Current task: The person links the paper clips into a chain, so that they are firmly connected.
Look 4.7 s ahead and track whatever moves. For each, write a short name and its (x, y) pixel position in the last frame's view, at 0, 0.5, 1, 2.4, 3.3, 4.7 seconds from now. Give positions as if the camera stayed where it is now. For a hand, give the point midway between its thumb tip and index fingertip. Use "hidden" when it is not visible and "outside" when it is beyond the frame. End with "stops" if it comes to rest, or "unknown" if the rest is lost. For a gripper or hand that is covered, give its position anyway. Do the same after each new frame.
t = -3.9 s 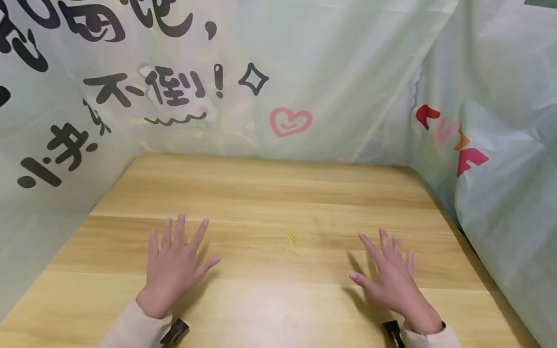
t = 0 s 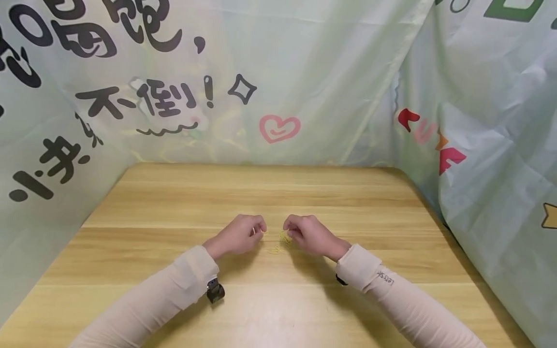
yellow paper clip: (264, 233) (266, 230) (268, 227) (272, 223) (270, 225) (272, 229)
yellow paper clip: (284, 232) (281, 230) (279, 226) (276, 225) (275, 225) (273, 235)
left hand: (267, 234) (270, 232) (271, 228) (277, 226) stops
right hand: (291, 232) (288, 232) (286, 226) (281, 225) (281, 223) (287, 236)

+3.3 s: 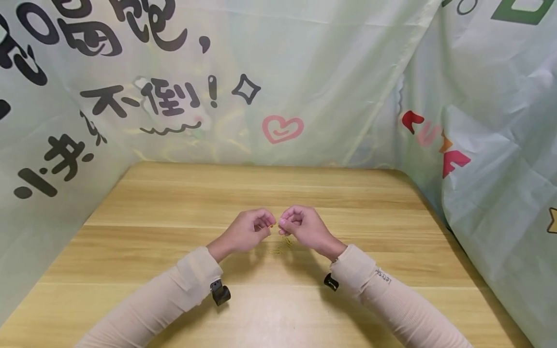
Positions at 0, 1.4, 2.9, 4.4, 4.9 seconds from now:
yellow paper clip: (278, 225) (275, 236) stops
yellow paper clip: hidden (288, 243) (289, 241) (286, 230) (285, 226)
right hand: (284, 224) (290, 237) (294, 246) (288, 228) (286, 227)

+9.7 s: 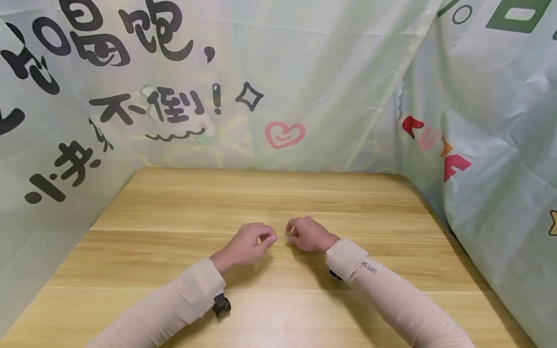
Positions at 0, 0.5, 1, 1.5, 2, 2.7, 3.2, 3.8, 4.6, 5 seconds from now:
right hand: (291, 238) (296, 244) (301, 245) (301, 243) (301, 243) (299, 234) (298, 231) (297, 236) (293, 228) (292, 226)

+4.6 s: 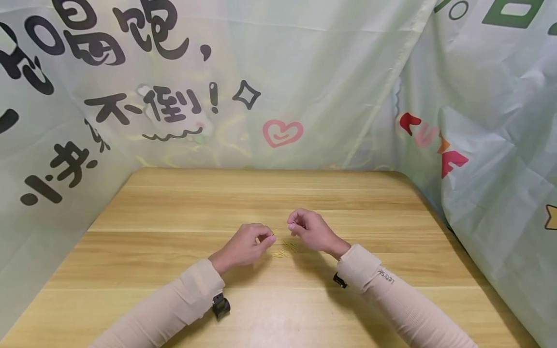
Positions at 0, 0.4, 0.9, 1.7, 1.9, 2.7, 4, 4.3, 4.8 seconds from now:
left hand: (278, 242) (279, 242) (280, 241) (282, 241) (281, 241) (281, 241) (279, 241) (283, 240) (289, 237)

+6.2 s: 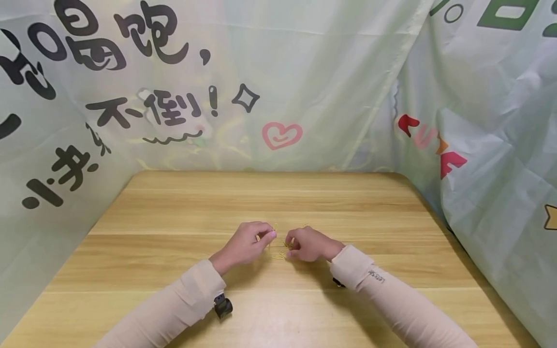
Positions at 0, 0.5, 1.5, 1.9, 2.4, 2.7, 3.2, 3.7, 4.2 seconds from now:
yellow paper clip: (288, 249) (288, 251) (288, 251) (289, 244) (285, 237) (286, 232) (288, 229) (285, 230) (283, 233)
right hand: (291, 252) (293, 255) (296, 250) (296, 243) (290, 236) (291, 235) (295, 229) (293, 228) (289, 231)

